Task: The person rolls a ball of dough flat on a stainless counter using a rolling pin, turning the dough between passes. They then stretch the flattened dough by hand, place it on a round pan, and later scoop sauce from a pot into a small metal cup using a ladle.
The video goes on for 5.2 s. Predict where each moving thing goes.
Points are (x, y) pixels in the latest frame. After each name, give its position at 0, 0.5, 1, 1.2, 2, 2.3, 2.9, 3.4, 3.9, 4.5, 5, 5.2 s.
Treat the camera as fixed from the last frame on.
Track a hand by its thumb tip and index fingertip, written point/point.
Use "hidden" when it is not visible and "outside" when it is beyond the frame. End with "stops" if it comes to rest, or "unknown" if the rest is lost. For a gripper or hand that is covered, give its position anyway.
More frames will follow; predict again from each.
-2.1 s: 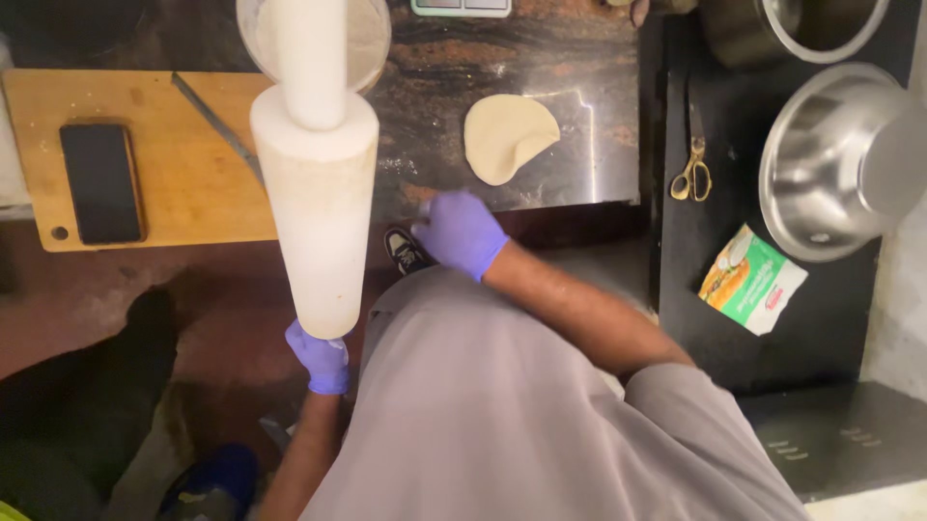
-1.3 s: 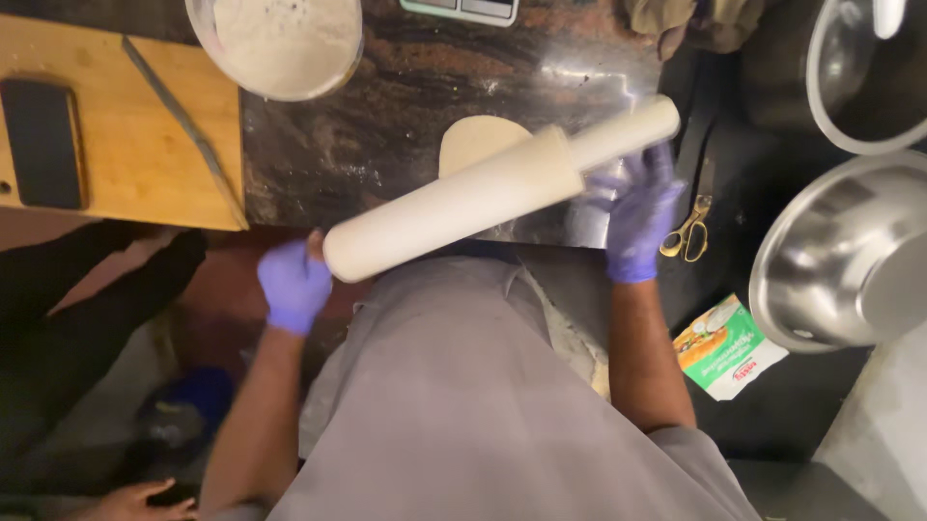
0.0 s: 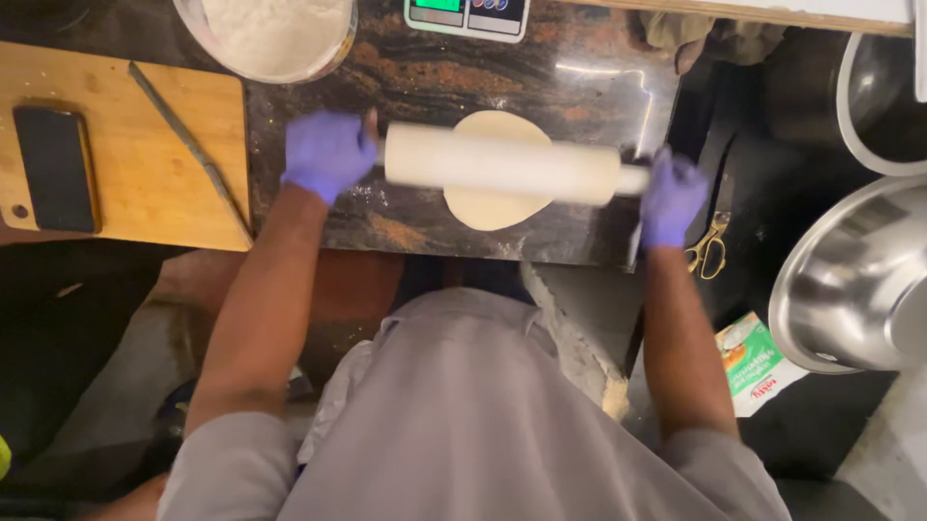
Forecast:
white rolling pin: (501, 164) (494, 186) (502, 160) (496, 100) (435, 205) (349, 231) (342, 244) (332, 237) (358, 249) (348, 224) (476, 222) (502, 219)
flat round of dough: (498, 169) (498, 169) (498, 169) (498, 169) (498, 169) (496, 162) (488, 170) (491, 158) (625, 148) (504, 162) (501, 144) (501, 144)
left hand: (376, 113)/(356, 141) (361, 147)/(346, 174) (371, 146)/(358, 178) (358, 88)/(344, 123) (316, 262)/(329, 283) (255, 296)/(283, 301) (284, 291)/(297, 290) (275, 290)/(292, 288) (279, 291)/(295, 295) (269, 285)/(290, 289) (342, 208)/(328, 234) (384, 191)/(364, 215)
right hand: (664, 141)/(654, 159) (668, 146)/(654, 166) (662, 98)/(658, 115) (661, 6)/(660, 31) (564, 170)/(585, 155) (537, 169)/(562, 167) (538, 129)/(536, 122) (567, 100)/(568, 81) (642, 100)/(667, 102) (455, 174)/(505, 114) (665, 167)/(647, 175) (656, 184)/(642, 208)

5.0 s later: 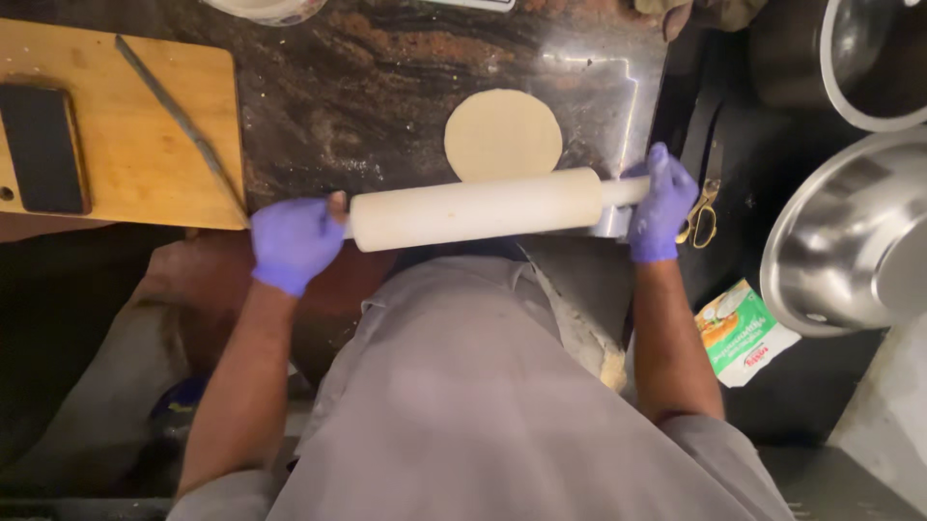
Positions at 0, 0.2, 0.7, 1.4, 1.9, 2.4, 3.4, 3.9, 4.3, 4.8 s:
white rolling pin: (475, 210) (501, 208) (504, 154) (530, 201) (503, 131) (538, 159) (537, 174) (332, 246) (319, 229) (300, 210)
flat round of dough: (503, 137) (503, 137) (503, 137) (503, 137) (503, 137) (503, 137) (503, 137) (505, 132) (501, 128) (526, 114)
left hand: (339, 197)/(325, 225) (382, 180)/(361, 206) (378, 118)/(353, 152) (408, 196)/(394, 225) (381, 173)/(380, 206) (425, 211)/(424, 244) (414, 222)/(414, 243) (264, 327)/(290, 339) (270, 319)/(294, 328) (249, 305)/(274, 311)
right hand: (664, 153)/(645, 161) (654, 171)/(641, 196) (659, 108)/(649, 129) (677, 124)/(673, 144) outside (645, 6)/(651, 21) (749, 47)/(714, 40) (518, 144)/(529, 146) (535, 104)/(540, 97) (595, 60)/(596, 45)

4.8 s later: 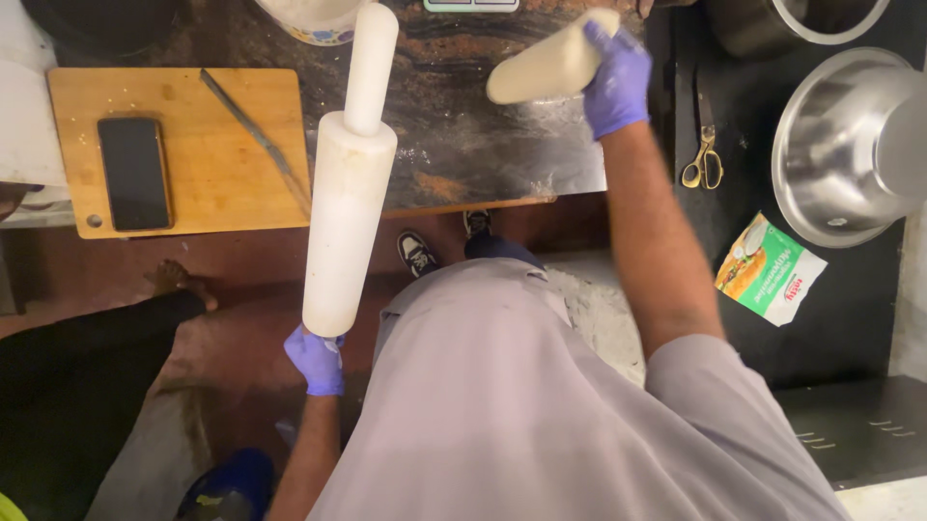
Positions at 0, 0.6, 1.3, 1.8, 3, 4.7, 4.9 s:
white rolling pin: (346, 220) (354, 218) (406, 187) (529, 168) (560, 164) (372, 182) (379, 186)
flat round of dough: (550, 64) (538, 116) (531, 122) (524, 118) (524, 118) (588, 30) (519, 120)
left hand: (308, 316)/(330, 321) (315, 311)/(337, 322) (338, 275)/(360, 283) (421, 202)/(411, 231) (460, 216)/(457, 242) (326, 295)/(353, 303) (335, 297)/(359, 303)
right hand: (595, 17)/(592, 9) (515, 205)/(515, 182) (471, 183)/(490, 116) (649, 71)/(641, 75) (697, 60)/(671, 62) (600, 55)/(603, 32) (500, 220)/(505, 206)

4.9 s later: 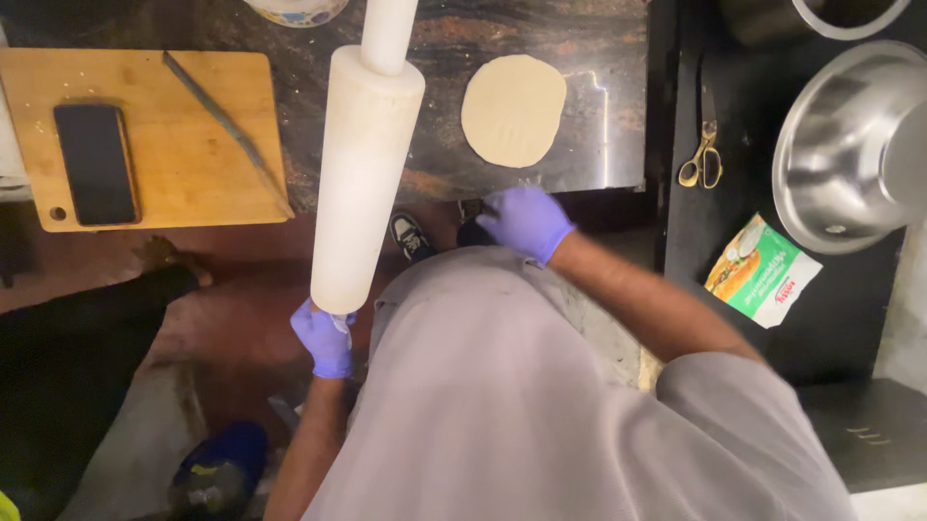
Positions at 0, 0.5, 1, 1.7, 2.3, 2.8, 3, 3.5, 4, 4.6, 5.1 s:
white rolling pin: (364, 177) (405, 161) (443, 142) (537, 141) (497, 58) (570, 124) (514, 151) (382, 204) (382, 193) (350, 195) (355, 188)
flat round of dough: (513, 110) (511, 112) (506, 100) (506, 100) (506, 100) (506, 100) (506, 100) (513, 108) (508, 103) (649, 49) (522, 126)
left hand: (317, 292)/(342, 298) (338, 267)/(361, 278) (368, 242)/(389, 258) (425, 184)/(425, 213) (388, 122)/(390, 153) (473, 195)/(478, 222) (424, 234)/(432, 255) (335, 304)/(362, 312) (323, 299)/(348, 308) (304, 304)/(329, 311) (307, 299)/(333, 307)
right hand: (490, 216)/(496, 201) (493, 181)/(521, 112) (588, 68)/(576, 20) (654, 12)/(654, 40) outside outside (599, 69)/(596, 63) (536, 122)/(562, 119) (532, 76)/(521, 72) (698, 14)/outside (403, 221)/(394, 186)

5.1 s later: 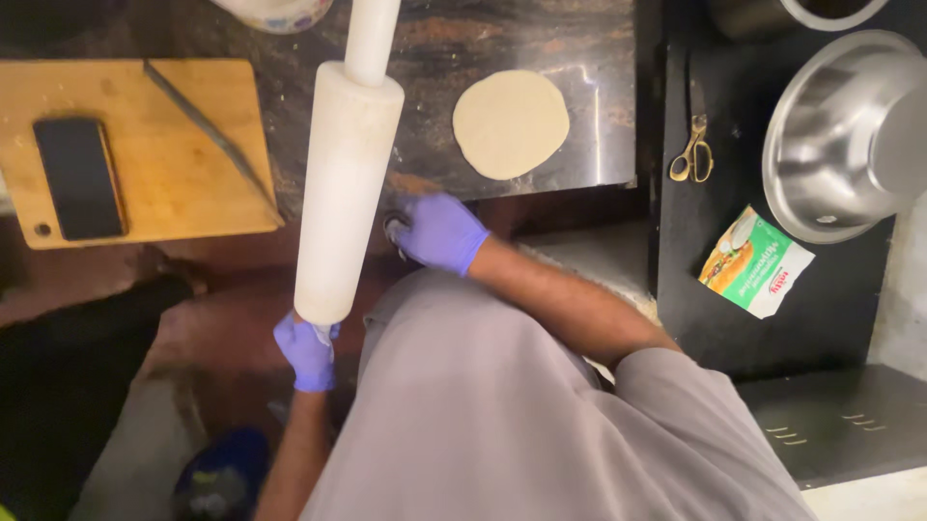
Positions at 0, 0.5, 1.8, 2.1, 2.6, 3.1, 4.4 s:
white rolling pin: (345, 191) (422, 162) (554, 129) (555, 149) (658, 88) (656, 72) (656, 59)
left hand: (301, 304)/(327, 311) (333, 263)/(357, 279) (449, 189)/(447, 219) (424, 124)/(411, 153) (414, 159)/(368, 112) (402, 214)/(399, 190) (268, 98)/(247, 75)
right hand: (394, 224)/(383, 189) (477, 159)/(505, 93) (641, 17)/(644, 36) (650, 129)/(663, 156) (679, 188)/(650, 207) (652, 172)/(668, 165) outside

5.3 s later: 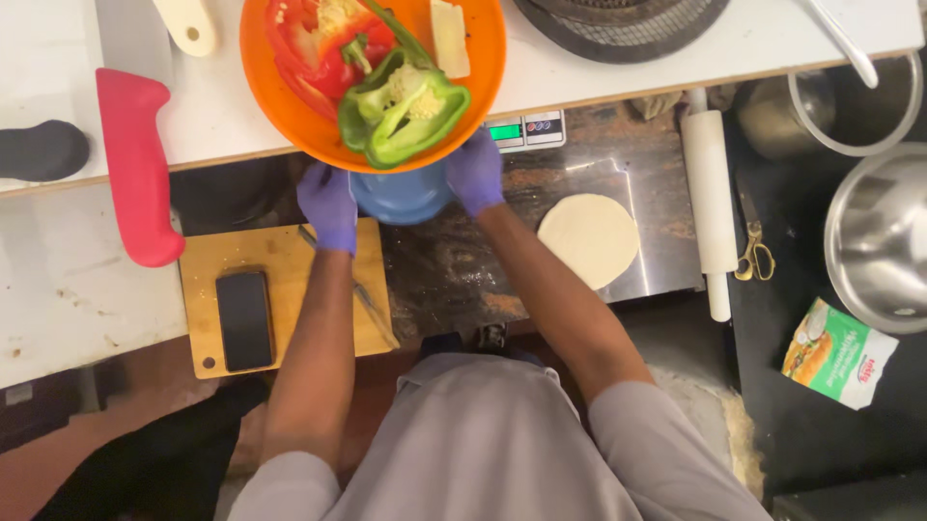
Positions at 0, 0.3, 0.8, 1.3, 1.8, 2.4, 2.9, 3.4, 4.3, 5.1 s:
flat round of dough: (588, 240) (588, 240) (588, 240) (588, 240) (566, 239) (572, 236) (645, 228) (575, 281) (586, 247) (593, 243)
blue plastic lid: (401, 185) (581, 244) outside hidden hidden hidden hidden hidden hidden hidden
floral flour container: (401, 203) (577, 274) outside hidden hidden hidden hidden hidden hidden hidden
left hand: (342, 150)/(339, 147) (504, 247)/(487, 205) outside (570, 188)/(552, 149) (528, 322)/(521, 304) (522, 338)/(514, 322) (564, 254)/(610, 237) (555, 257)/(562, 249) (531, 249)/(524, 230) (541, 258)/(522, 212)
right hand: (440, 123)/(451, 113) (651, 200)/(655, 184) outside unknown

